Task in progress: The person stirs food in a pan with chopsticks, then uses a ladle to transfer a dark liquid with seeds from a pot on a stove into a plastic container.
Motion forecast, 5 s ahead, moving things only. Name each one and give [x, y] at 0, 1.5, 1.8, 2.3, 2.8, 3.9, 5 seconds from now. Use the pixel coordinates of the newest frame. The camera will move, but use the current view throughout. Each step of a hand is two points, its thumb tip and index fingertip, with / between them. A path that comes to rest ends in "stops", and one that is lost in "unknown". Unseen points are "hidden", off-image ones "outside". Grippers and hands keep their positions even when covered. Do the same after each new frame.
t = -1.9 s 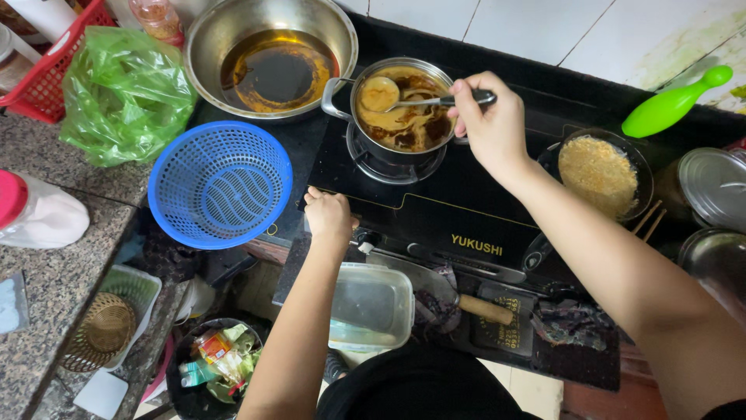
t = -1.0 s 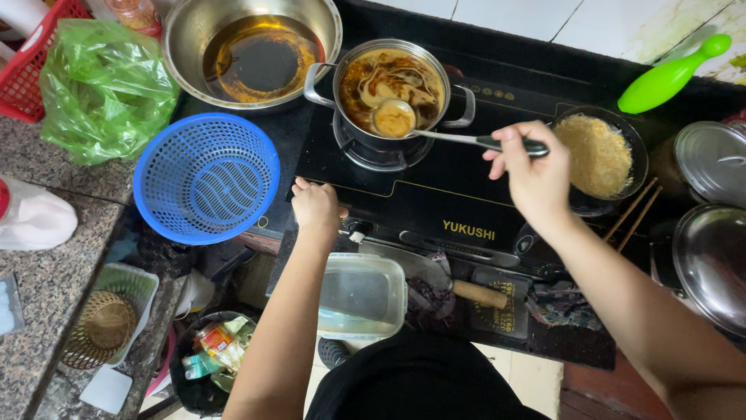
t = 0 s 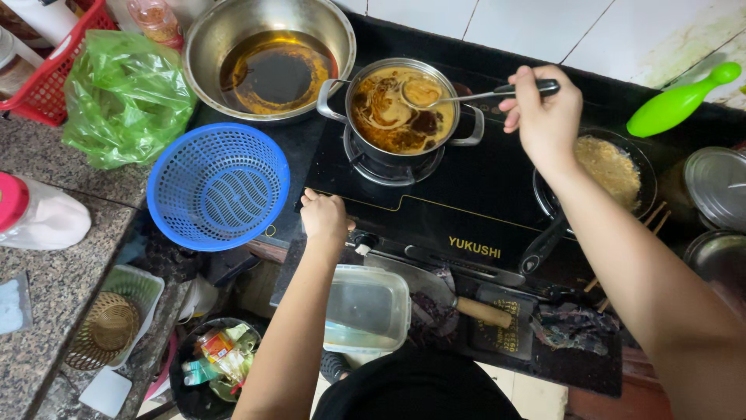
metal ladle with black handle: [469, 97] [480, 106] [473, 143] [461, 157] [375, 186] outside [287, 255]
left hand: [349, 227]/[329, 205] [350, 228]/[320, 199] [357, 247]/[331, 221] [373, 264]/[348, 235] [291, 309]/[262, 291] outside [251, 351]/[226, 336]
right hand: [522, 68]/[513, 82] [565, 85]/[552, 96] [546, 125]/[536, 134] [528, 142]/[518, 151] [439, 173]/[435, 178] outside [353, 260]/[348, 258]

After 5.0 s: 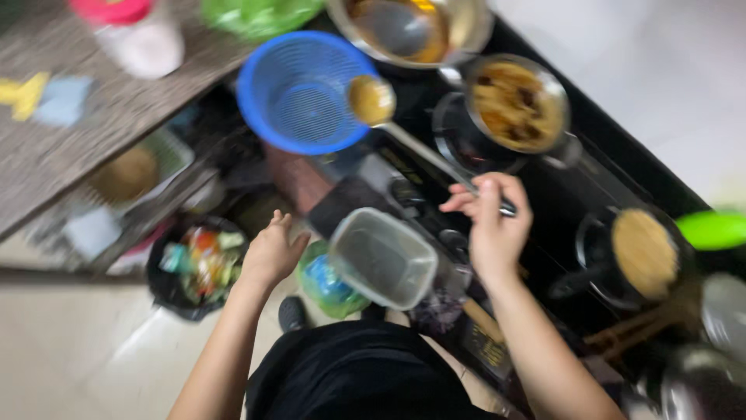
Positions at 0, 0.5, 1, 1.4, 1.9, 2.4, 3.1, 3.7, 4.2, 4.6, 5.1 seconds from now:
metal ladle with black handle: [425, 153] [583, 142] [578, 147] [565, 150] [545, 125] [576, 134] [580, 132] [563, 137] [579, 126] [589, 119] [541, 106]
left hand: [307, 236]/[287, 213] [417, 187]/[401, 143] [411, 193]/[398, 159] [410, 192]/[399, 160] [408, 193]/[397, 158] [409, 193]/[399, 161] [410, 193]/[400, 163] [411, 193]/[401, 162] [411, 191]/[401, 160] [412, 192]/[401, 160] [411, 190]/[399, 151]
right hand: [489, 183]/[478, 181] [570, 189]/[582, 169] [571, 181]/[572, 161] [585, 159]/[579, 155] [565, 123]/[553, 123] [602, 128]/[592, 133] [597, 120]/[582, 136] [589, 125]/[578, 131] [568, 169]/[580, 149] [562, 164]/[576, 148] [517, 141]/[525, 127]

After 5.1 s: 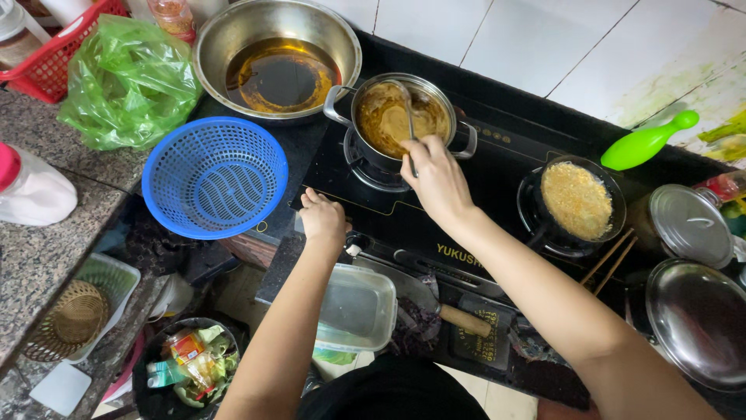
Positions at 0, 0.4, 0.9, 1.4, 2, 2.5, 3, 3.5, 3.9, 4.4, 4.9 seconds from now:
metal ladle with black handle: [410, 120] [401, 130] [440, 157] [434, 114] [467, 151] [472, 118] [463, 146] [465, 126] [499, 126] [497, 137] [477, 151]
right hand: [404, 159]/[406, 144] [410, 187]/[408, 168] [473, 232]/[461, 208] [453, 167]/[446, 144] [483, 201]/[483, 179] [490, 162]/[495, 145] [475, 186]/[478, 171] [476, 167]/[480, 151] [557, 97]/[541, 111] [546, 109]/[545, 116] [525, 131]/[525, 137]

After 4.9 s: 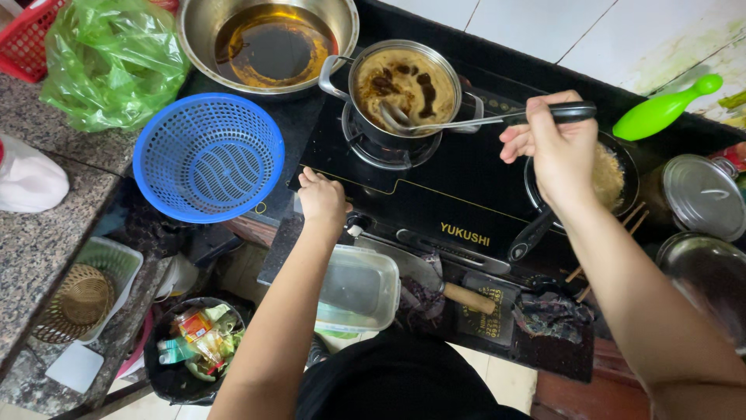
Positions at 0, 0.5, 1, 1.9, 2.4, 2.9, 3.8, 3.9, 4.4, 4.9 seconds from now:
metal ladle with black handle: [480, 121] [469, 131] [485, 123] [499, 97] [490, 80] [472, 66] [418, 64] [417, 67] [417, 96] [432, 129]
right hand: [534, 98]/[534, 104] [523, 121]/[522, 123] [537, 118]/[535, 119] [539, 91]/[543, 84] [522, 57]/[529, 58] [500, 41]/[509, 45] [436, 53]/[444, 50] [434, 59]/[442, 56] [440, 98]/[446, 92] [464, 152]/[472, 139]

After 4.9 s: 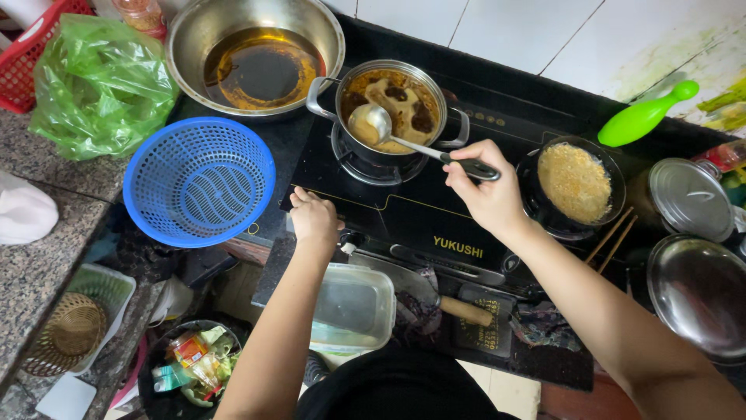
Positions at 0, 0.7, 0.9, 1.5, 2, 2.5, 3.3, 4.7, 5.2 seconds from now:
metal ladle with black handle: [417, 147] [480, 120] [479, 112] [478, 133] [456, 143] [424, 134] [469, 145] [400, 115] [412, 101]
right hand: [450, 169]/[456, 156] [523, 123]/[525, 117] [519, 114]/[520, 110] [522, 139]/[524, 132] [501, 147]/[502, 139] [464, 132]/[466, 125] [503, 148]/[509, 142] [418, 110]/[425, 106] [440, 93]/[444, 89]

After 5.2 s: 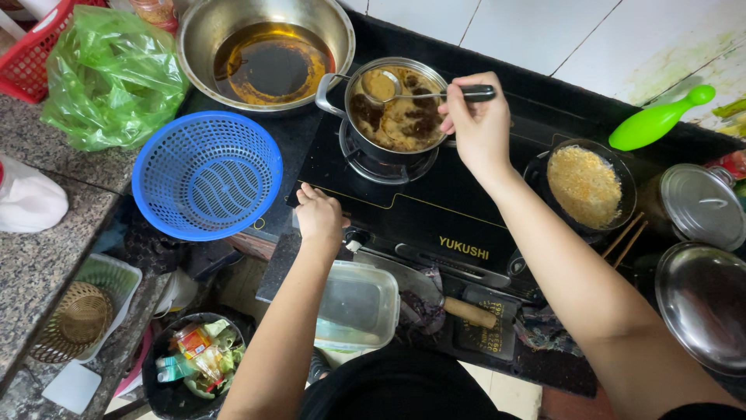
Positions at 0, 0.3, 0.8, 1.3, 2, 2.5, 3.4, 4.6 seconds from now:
metal ladle with black handle: [422, 96] [446, 98] [448, 121] [456, 148] [432, 151] [409, 129] [456, 109] [429, 143]
right hand: [451, 88]/[455, 85] [473, 96]/[478, 90] [473, 135]/[480, 126] [486, 165]/[491, 156] [456, 166]/[464, 156] [424, 133]/[432, 124] [488, 110]/[494, 104] [468, 145]/[471, 138]

